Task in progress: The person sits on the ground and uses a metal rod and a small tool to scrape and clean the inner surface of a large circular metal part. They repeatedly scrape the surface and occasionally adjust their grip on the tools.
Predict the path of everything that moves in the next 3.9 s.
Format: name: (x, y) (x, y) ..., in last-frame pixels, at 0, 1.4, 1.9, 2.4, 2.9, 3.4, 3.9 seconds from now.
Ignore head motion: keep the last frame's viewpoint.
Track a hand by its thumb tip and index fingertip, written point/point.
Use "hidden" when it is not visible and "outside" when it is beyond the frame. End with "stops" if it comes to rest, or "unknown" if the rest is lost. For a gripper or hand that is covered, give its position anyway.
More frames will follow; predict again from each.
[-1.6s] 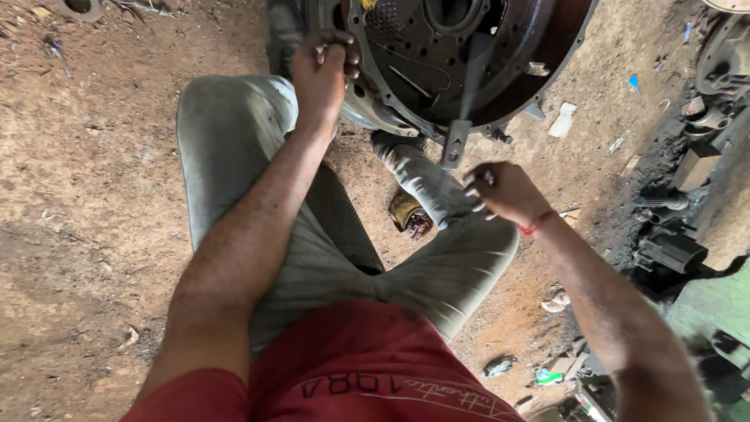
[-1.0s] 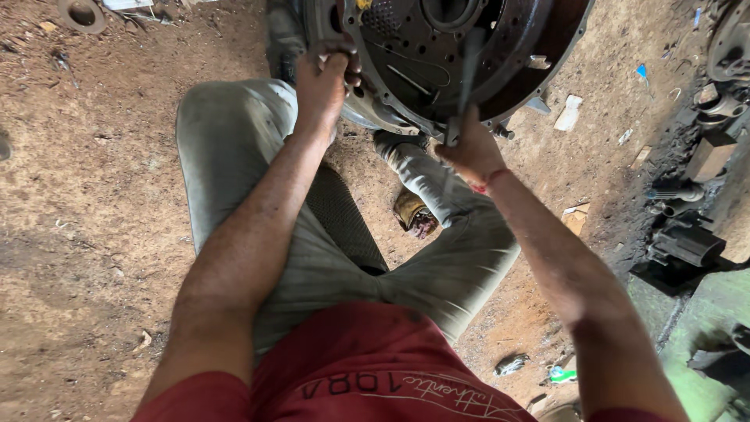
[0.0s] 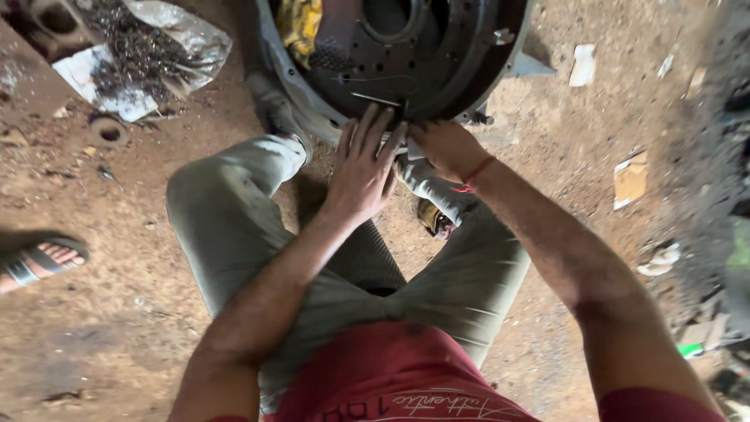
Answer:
long steel T-handle tap wrench: (404, 144) (393, 184) (381, 215) (323, 206) (286, 179) (291, 161) (465, 169)
thin hooked metal wire pick: (386, 79) (386, 79) (386, 79) (386, 79) (372, 73) (402, 62) (630, 299)
left hand: (391, 163)/(392, 128) (386, 187)/(410, 176) (388, 213)/(383, 191) (347, 201)/(345, 193) (308, 174)/(305, 170) (316, 157)/(315, 155) (494, 171)/(500, 165)
right hand: (425, 156)/(412, 135) (408, 208)/(418, 170) (416, 267)/(425, 238) (449, 212)/(448, 202) (379, 85)/(376, 82) (408, 87)/(410, 60) (626, 302)/(612, 293)

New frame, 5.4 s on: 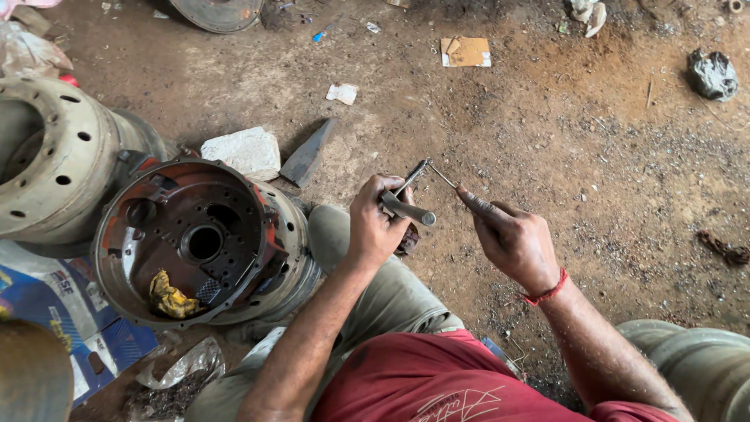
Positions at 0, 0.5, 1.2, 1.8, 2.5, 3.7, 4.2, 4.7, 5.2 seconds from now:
long steel T-handle tap wrench: (393, 202) (368, 233) (394, 212) (397, 213) (397, 215) (381, 195) (384, 200) (374, 207) (341, 204)
thin hooked metal wire pick: (465, 195) (539, 184) (470, 205) (454, 203) (514, 171) (458, 197) (454, 198) (528, 154) (545, 223)
left hand: (411, 195)/(398, 185) (382, 218)/(371, 209) (408, 195)/(404, 192) (408, 199)/(410, 191) (409, 202)/(408, 196) (401, 181)/(401, 180) (401, 186)/(404, 187) (385, 185)/(392, 188) (353, 181)/(359, 185)
right hand: (479, 214)/(465, 189) (544, 208)/(538, 189) (477, 226)/(472, 204) (467, 226)/(450, 198) (510, 181)/(503, 159) (467, 222)/(459, 191) (467, 220)/(452, 191) (514, 174)/(521, 142) (545, 226)/(543, 227)

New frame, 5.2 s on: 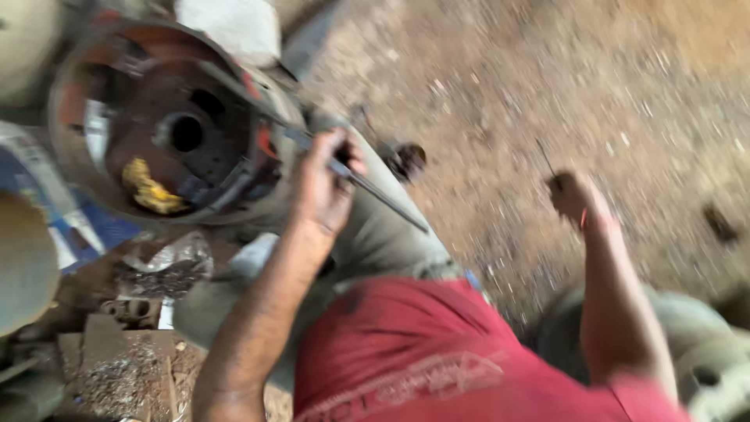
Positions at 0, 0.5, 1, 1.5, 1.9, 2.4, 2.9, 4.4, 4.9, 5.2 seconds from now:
long steel T-handle tap wrench: (327, 157) (405, 142) (403, 148) (372, 184) (364, 182) (375, 185) (380, 185) (371, 180) (378, 193) (380, 198)
thin hooked metal wire pick: (555, 178) (458, 151) (520, 137) (462, 195) (472, 188) (532, 173) (476, 189) (454, 172) (489, 142) (447, 186)
left hand: (341, 129)/(349, 134) (424, 139)/(417, 137) (418, 155)/(406, 147) (390, 199)/(388, 200) (375, 200)/(375, 200) (386, 197)/(389, 197) (389, 198)/(394, 197) (372, 153)/(381, 161) (376, 158)/(397, 166) (382, 166)/(406, 173)
right hand: (553, 181)/(550, 181) (488, 158)/(479, 144) (506, 153)/(500, 146) (485, 211)/(459, 179) (509, 203)/(471, 172) (540, 180)/(528, 165) (524, 209)/(469, 171) (471, 198)/(447, 160) (485, 171)/(483, 134) (462, 210)/(444, 177)

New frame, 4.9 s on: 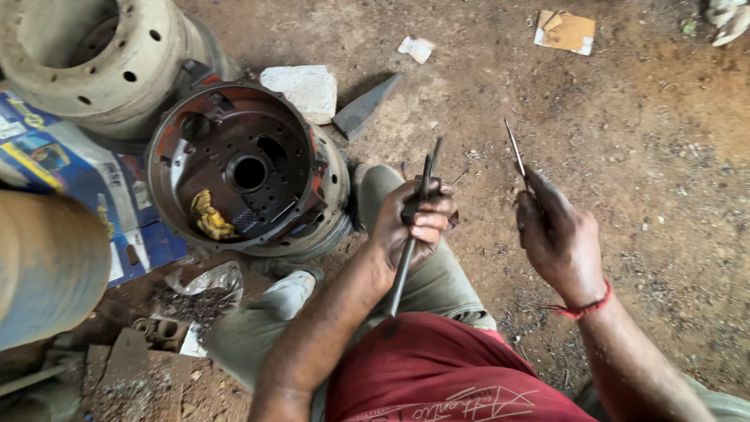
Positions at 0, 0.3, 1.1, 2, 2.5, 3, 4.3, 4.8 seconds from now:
long steel T-handle tap wrench: (418, 211) (421, 214) (313, 262) (260, 315) (274, 311) (259, 317) (273, 285) (278, 300)
thin hooked metal wire pick: (525, 178) (484, 210) hidden (466, 59) (428, 133) (322, 190) stops
left hand: (422, 181)/(439, 190) (427, 187)/(448, 195) (310, 240)/(320, 241) (242, 304)/(259, 296) (265, 302)/(277, 297) (257, 309)/(265, 305) (267, 271)/(269, 270) (274, 290)/(278, 287)
right hand: (518, 203)/(520, 171) (494, 234)/(482, 200) (619, 142)/(609, 133) (431, 63)/(434, 56) (398, 119)/(397, 123) (311, 206)/(300, 187) (345, 237)/(328, 216) (346, 235)/(320, 214)

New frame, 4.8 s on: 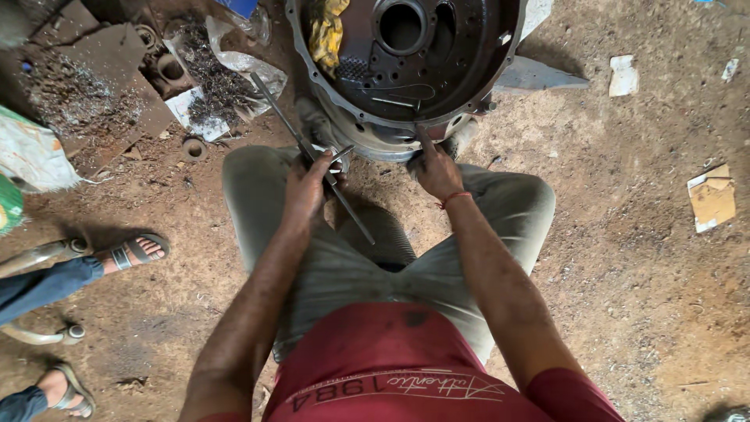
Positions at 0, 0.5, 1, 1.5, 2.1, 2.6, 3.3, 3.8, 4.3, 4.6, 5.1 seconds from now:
long steel T-handle tap wrench: (318, 164) (327, 158) (420, 119) (424, 136) (428, 119) (442, 118) (439, 120) (426, 125) (428, 120) (435, 119) (435, 110)
left hand: (324, 153)/(327, 151) (339, 151)/(333, 144) (433, 132)/(422, 113) (416, 145)/(442, 131) (442, 126)/(435, 71) (416, 134)/(445, 98) (429, 129)/(444, 117) (418, 130)/(407, 89) (437, 109)/(429, 99) (445, 116)/(436, 86) (445, 115)/(439, 77)
right hand: (416, 163)/(418, 122) (407, 185)/(413, 183) (448, 156)/(454, 145) (439, 150)/(444, 157) (461, 154)/(457, 153) (465, 128)/(476, 101) (515, 122)/(511, 121) (458, 156)/(458, 157) (454, 162)/(453, 164) (442, 175)/(445, 177) (459, 156)/(454, 150)

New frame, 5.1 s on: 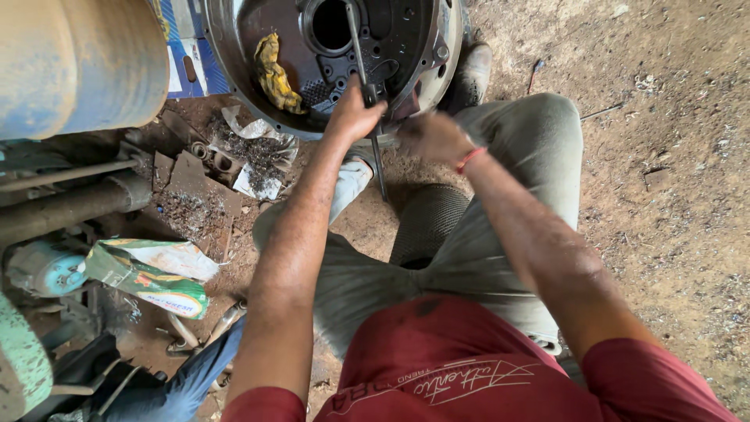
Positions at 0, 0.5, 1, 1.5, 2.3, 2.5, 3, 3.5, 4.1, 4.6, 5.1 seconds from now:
long steel T-handle tap wrench: (370, 103) (359, 114) (378, 106) (388, 104) (399, 92) (400, 96) (389, 112) (391, 106) (384, 112) (392, 113) (384, 105)
left hand: (380, 102)/(359, 73) (326, 110)/(306, 102) (319, 76)/(316, 73) (343, 141)/(350, 133) (387, 77)/(382, 66) (397, 89)/(396, 81) (382, 115)/(382, 112) (383, 111)/(362, 104) (341, 114)/(328, 87) (324, 166)/(314, 153) (285, 164)/(276, 160)
right hand: (398, 137)/(399, 131) (413, 153)/(419, 152) (436, 131)/(442, 128) (419, 103)/(401, 75) (394, 112)/(416, 113) (396, 120)/(404, 111) (396, 120)/(379, 97) (390, 116)/(402, 114) (387, 126)/(402, 111) (449, 146)/(449, 143) (382, 103)/(417, 98)

